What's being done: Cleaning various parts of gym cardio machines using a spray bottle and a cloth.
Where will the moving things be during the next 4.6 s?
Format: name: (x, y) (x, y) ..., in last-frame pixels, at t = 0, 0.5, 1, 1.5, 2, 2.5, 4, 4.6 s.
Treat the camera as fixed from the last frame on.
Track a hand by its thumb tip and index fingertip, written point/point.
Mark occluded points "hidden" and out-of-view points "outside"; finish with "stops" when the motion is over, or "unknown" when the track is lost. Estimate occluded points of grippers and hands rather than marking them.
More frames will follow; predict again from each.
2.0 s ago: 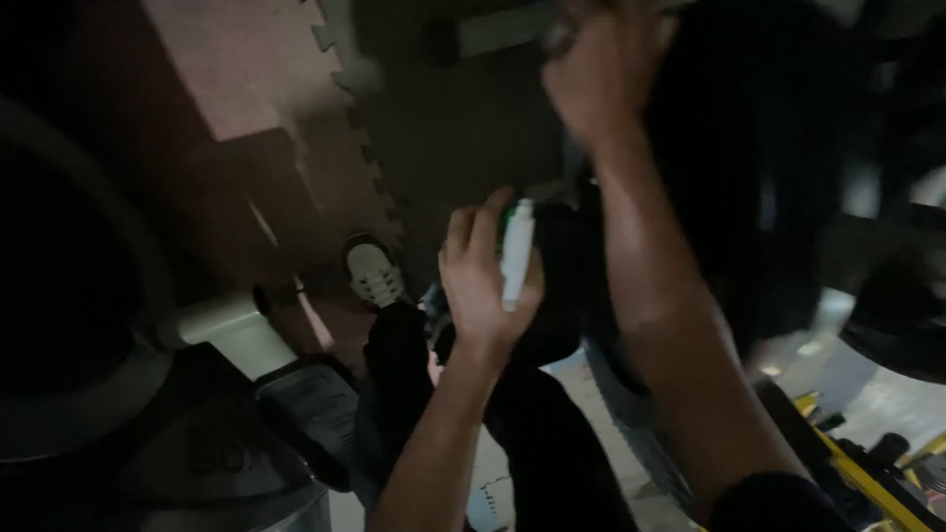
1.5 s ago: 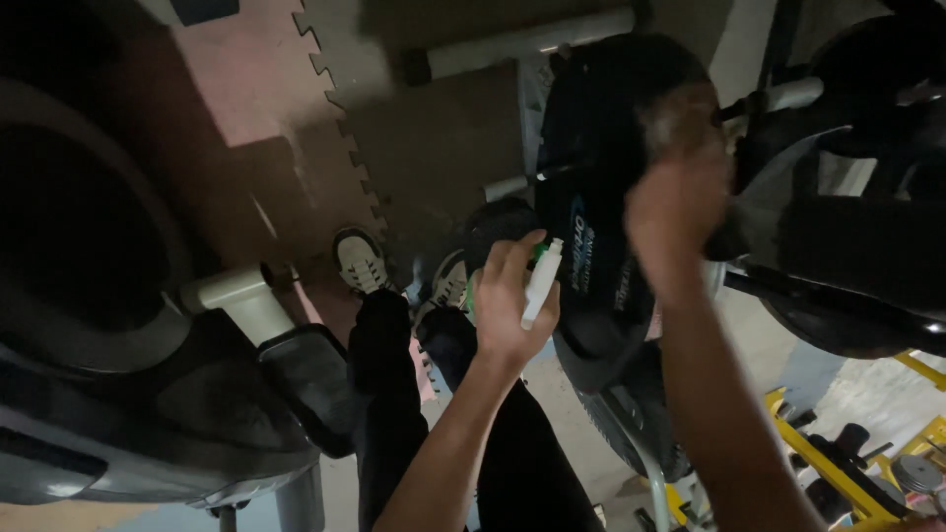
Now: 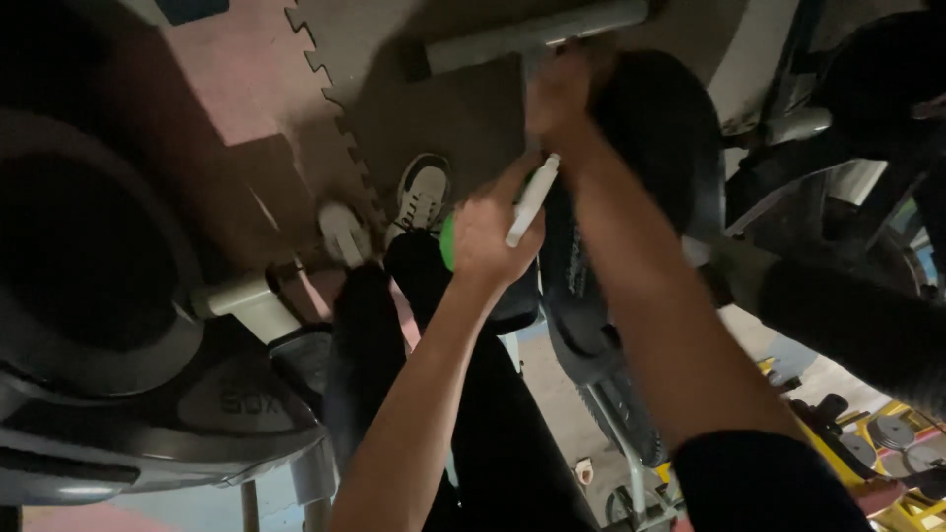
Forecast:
green spray bottle with white nozzle: (511, 213) (469, 201) (464, 187) (494, 157) (494, 155) (496, 169) (533, 232) (536, 234)
brown cleaning cloth: (579, 56) (588, 53) (596, 58) hidden hidden hidden (679, 158) (697, 161)
left hand: (535, 203)/(536, 150) (490, 193)/(489, 138) (481, 176)/(482, 129) (514, 148)/(505, 94) (512, 153)/(507, 102) (515, 170)/(513, 125) (559, 210)/(579, 159) (552, 221)/(576, 170)
right hand: (548, 104)/(554, 73) (540, 92)/(558, 47) (560, 105)/(580, 100) (538, 74)/(555, 57) (529, 71)/(543, 50) (510, 92)/(519, 68) (627, 186)/(673, 140) (638, 165)/(693, 143)

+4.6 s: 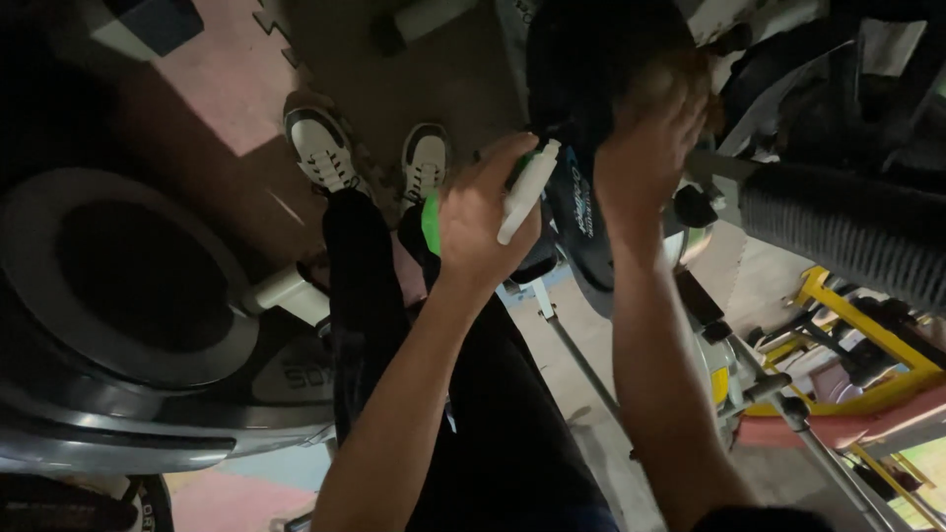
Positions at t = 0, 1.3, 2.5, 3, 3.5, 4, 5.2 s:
green spray bottle with white nozzle: (506, 204) (508, 206) (462, 230) (575, 378) outside outside outside
brown cleaning cloth: (671, 89) (608, 72) (573, 77) (630, 228) (682, 375) (705, 451) (706, 440)
left hand: (520, 188)/(529, 136) (528, 195)/(533, 142) (486, 214)/(478, 161) (617, 368)/(643, 301) outside outside outside
right hand: (612, 106)/(664, 71) (567, 90)/(569, 48) (553, 107)/(553, 89) (612, 267)/(606, 223) (663, 403)/(671, 349) (722, 458)/(718, 429) (718, 460)/(700, 432)

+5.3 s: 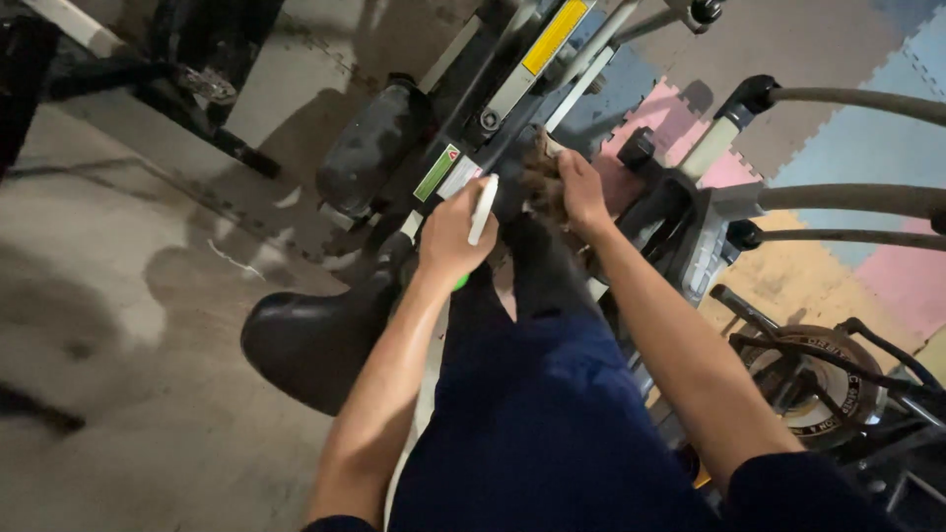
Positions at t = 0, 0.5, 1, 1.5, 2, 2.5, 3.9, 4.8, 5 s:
green spray bottle with white nozzle: (477, 225) (462, 164) (454, 168) (454, 173) (454, 174) (484, 178) (440, 212) (468, 200) (480, 190)
brown cleaning cloth: (542, 177) (479, 114) (475, 110) (479, 109) (480, 118) (504, 108) (449, 179) (481, 159) (535, 119)
left hand: (490, 215)/(492, 182) (476, 166)/(467, 132) (468, 165)/(464, 128) (469, 171)/(471, 139) (467, 181)/(469, 138) (497, 160)/(482, 145) (445, 203)/(430, 183) (474, 194)/(460, 171) (486, 188)/(475, 164)
right hand: (562, 155)/(551, 154) (481, 125)/(477, 108) (483, 128)/(483, 109) (467, 109)/(478, 106) (478, 140)/(468, 124) (506, 125)/(508, 104) (459, 208)/(438, 194) (490, 178)/(474, 167) (521, 125)/(516, 114)

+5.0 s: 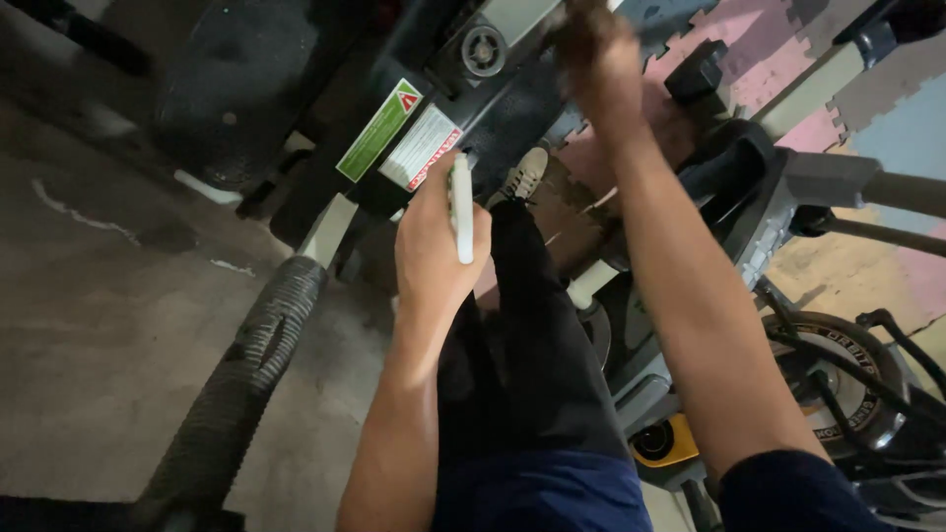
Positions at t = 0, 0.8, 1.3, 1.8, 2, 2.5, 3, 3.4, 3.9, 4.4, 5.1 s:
green spray bottle with white nozzle: (461, 211) (509, 182) (574, 153) (628, 118) (624, 119) (639, 140) (716, 263) outside outside outside hidden
brown cleaning cloth: (579, 41) (508, 92) (530, 63) outside outside outside (693, 100) (792, 322) outside outside outside
left hand: (473, 207)/(453, 154) (521, 175)/(505, 122) (586, 154)/(574, 89) (648, 111)/(637, 48) (635, 111)/(635, 45) (655, 130)/(651, 57) (756, 244)/(767, 158) outside unknown
right hand: (550, 50)/(544, 26) (514, 135)/(500, 95) (542, 110)/(532, 54) (584, 5)/outside outside outside (665, 136)/(696, 71) (766, 354)/(790, 303) outside outside outside

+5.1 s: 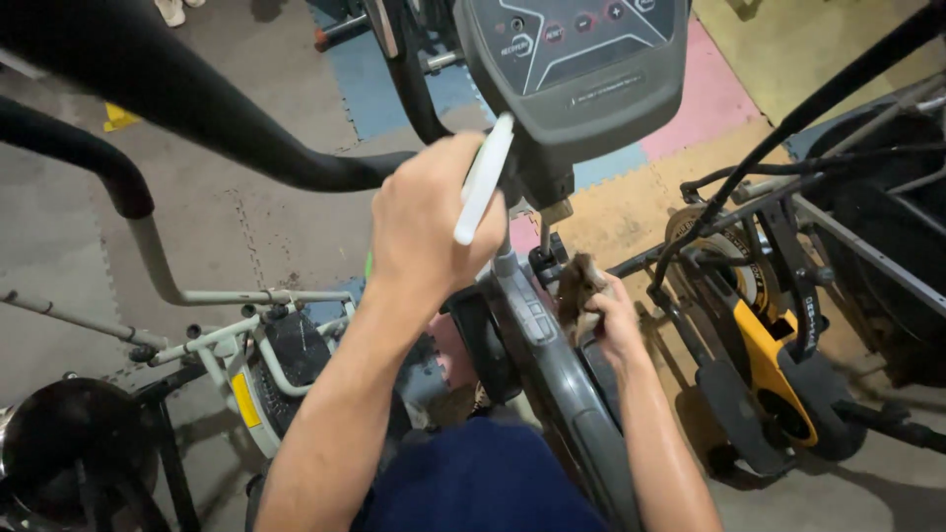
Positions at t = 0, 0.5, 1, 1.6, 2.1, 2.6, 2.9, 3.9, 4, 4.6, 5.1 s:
green spray bottle with white nozzle: (467, 195) (465, 173) (447, 195) (458, 171) (464, 134) (423, 97) (416, 72) (490, 135) (506, 146) (503, 155) (477, 163)
brown cleaning cloth: (581, 296) (668, 137) outside (507, 2) outside outside outside (589, 39) outside (616, 91) outside
left hand: (486, 185)/(489, 149) (473, 171)/(474, 108) (450, 191)/(452, 130) (461, 170)/(457, 103) (468, 134)/(464, 64) (427, 88)/(427, 14) (424, 67)/outside (503, 140)/(514, 80) (514, 155)/(523, 91) (515, 154)/(529, 100) (488, 163)/(499, 114)
right hand: (589, 303)/(588, 271) (601, 180)/(672, 119) outside (480, 51)/outside outside (478, 15)/outside outside (591, 51)/outside outside (630, 97)/(647, 43) (619, 4)/outside

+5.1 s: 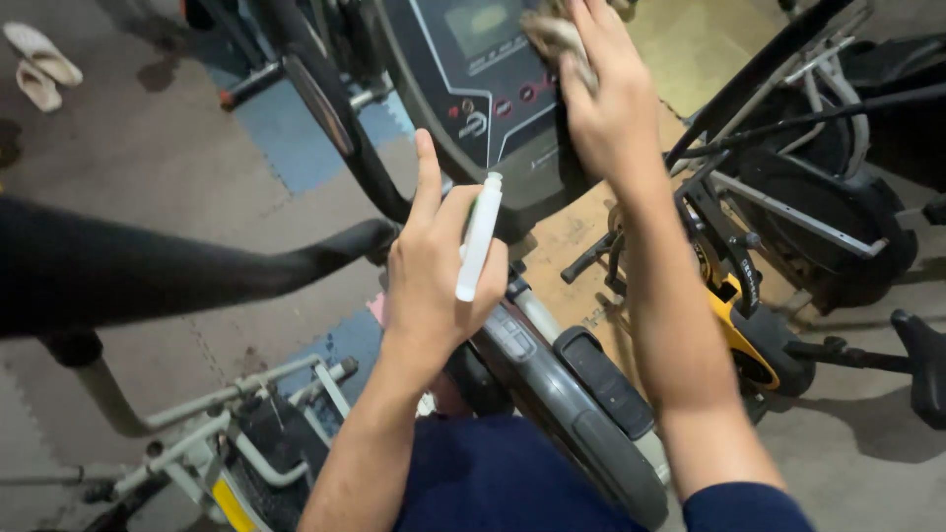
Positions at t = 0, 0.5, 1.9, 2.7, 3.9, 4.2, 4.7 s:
green spray bottle with white nozzle: (476, 241) (452, 298) (333, 334) (337, 321) (324, 281) (336, 281) (422, 304)
brown cleaning cloth: (562, 38) (557, 144) hidden hidden (362, 138) (350, 70) (424, 198)
left hand: (487, 239)/(488, 190) (462, 291)/(453, 245) (347, 311)/(331, 266) (342, 300)/(325, 252) (338, 241)/(306, 193) (348, 247)/(313, 203) (436, 281)/(409, 253)
right hand: (567, 64)/(575, 19) (565, 150)/(548, 112) (330, 29)/(336, 13) (259, 64)/(282, 24) (339, 168)/(361, 80) (325, 105)/(359, 7) (440, 242)/(425, 194)

